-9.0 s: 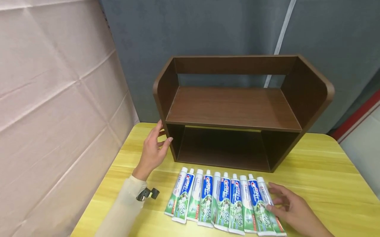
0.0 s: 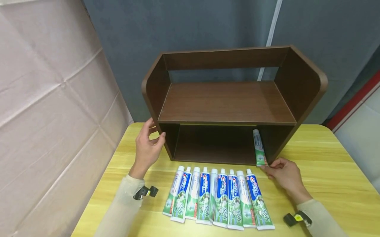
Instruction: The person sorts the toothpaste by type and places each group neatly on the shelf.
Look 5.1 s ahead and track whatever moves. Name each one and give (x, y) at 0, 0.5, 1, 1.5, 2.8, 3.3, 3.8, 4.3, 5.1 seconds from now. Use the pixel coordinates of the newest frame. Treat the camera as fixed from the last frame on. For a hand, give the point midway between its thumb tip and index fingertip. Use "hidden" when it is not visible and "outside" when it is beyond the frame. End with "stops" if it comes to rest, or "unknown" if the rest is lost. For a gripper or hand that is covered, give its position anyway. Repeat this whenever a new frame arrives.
blue and green Crest toothpaste tube: (258, 200) (258, 200) (258, 200) (258, 200) (256, 200) (256, 201) (256, 200) (255, 194) (249, 189)

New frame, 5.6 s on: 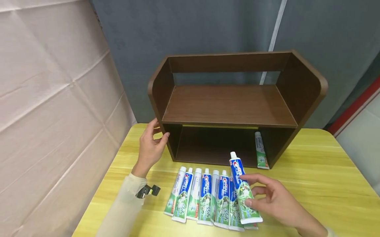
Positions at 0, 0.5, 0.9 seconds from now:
blue and green Crest toothpaste tube: (243, 189) (239, 186) (233, 178)
right hand: (244, 191) (240, 188) (235, 181)

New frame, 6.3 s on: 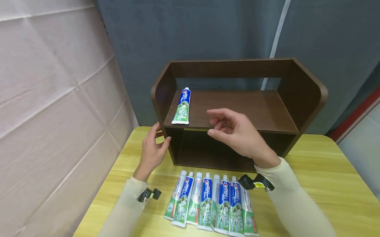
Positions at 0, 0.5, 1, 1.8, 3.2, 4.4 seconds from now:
right hand: (209, 124) (219, 139) (234, 155) (247, 183) (249, 214) (250, 227)

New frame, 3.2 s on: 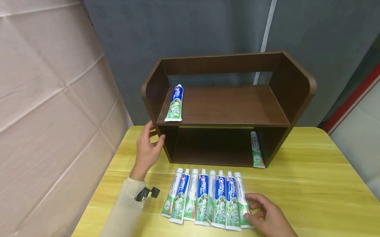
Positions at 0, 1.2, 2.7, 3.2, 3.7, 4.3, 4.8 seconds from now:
white and green toothpaste tube: (242, 200) (242, 201) (244, 179) (244, 168) (242, 158) (240, 152) (239, 150)
right hand: (245, 208) (246, 220) (251, 194) (252, 181) (248, 171) (245, 163) (245, 161)

